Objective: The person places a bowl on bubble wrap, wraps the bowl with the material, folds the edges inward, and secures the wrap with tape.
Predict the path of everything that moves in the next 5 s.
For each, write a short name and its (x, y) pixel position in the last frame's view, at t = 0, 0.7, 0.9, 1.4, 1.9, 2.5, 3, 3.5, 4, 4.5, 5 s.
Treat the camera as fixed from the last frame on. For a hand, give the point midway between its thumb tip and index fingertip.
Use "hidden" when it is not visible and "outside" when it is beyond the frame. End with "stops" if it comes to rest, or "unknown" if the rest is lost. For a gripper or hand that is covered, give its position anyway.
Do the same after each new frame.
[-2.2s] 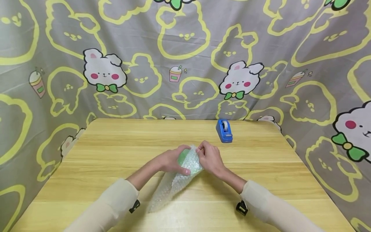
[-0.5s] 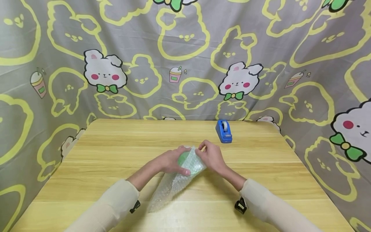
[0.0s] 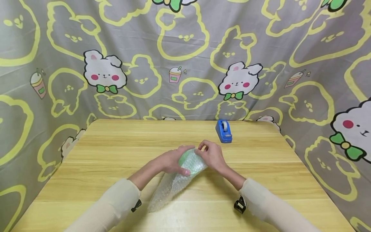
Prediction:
bubble wrap sheet: (180, 176) (179, 176) (180, 176) (179, 176) (179, 177) (179, 176) (179, 176) (178, 176) (178, 176) (180, 173) (185, 168)
left hand: (192, 160) (191, 162) (191, 161) (191, 161) (191, 161) (189, 159) (188, 159) (169, 163) (167, 176) (170, 164) (169, 170)
right hand: (197, 151) (194, 153) (192, 158) stops

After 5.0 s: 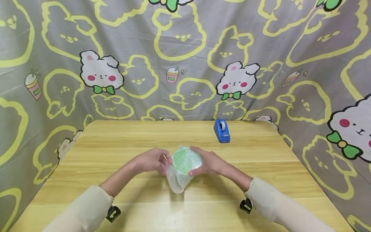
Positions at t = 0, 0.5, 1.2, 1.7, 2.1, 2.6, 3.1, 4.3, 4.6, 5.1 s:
bubble wrap sheet: (183, 169) (186, 165) (187, 164) stops
left hand: (167, 171) (175, 161) (182, 158) (182, 159) (182, 160) (183, 159) (183, 156) (191, 160) stops
right hand: (189, 161) (192, 161) (192, 162) (191, 160) (193, 153) (189, 156) (190, 154) (191, 151) stops

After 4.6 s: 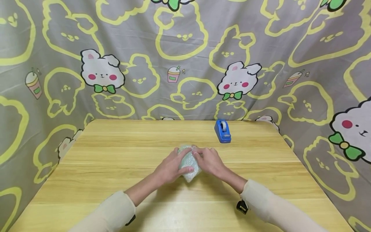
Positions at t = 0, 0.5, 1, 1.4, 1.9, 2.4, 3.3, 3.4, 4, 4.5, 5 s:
right hand: (192, 151) (192, 149) (193, 150) (193, 150) (193, 150) (193, 150) (202, 145) (206, 141) (226, 130) (229, 130) (230, 131)

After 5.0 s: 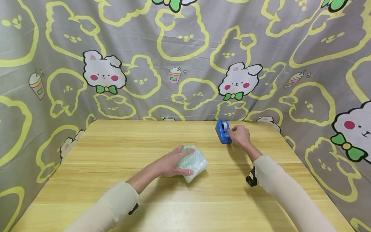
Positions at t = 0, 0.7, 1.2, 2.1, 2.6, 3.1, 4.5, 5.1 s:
right hand: (231, 132) (228, 136) (228, 136) (232, 132) (233, 134) (234, 137) (230, 143) (233, 145)

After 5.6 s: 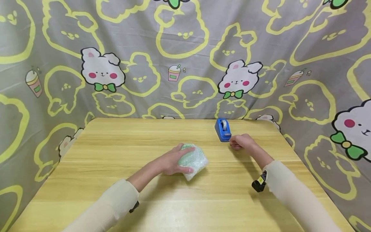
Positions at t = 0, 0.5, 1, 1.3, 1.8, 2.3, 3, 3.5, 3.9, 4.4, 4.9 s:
strip of clear tape: (230, 141) (215, 139) (197, 148) (193, 150) (193, 150) (195, 151) (196, 149) stops
right hand: (230, 143) (219, 141) (199, 151) (196, 153) (196, 152) (197, 152) (201, 152) (204, 148) stops

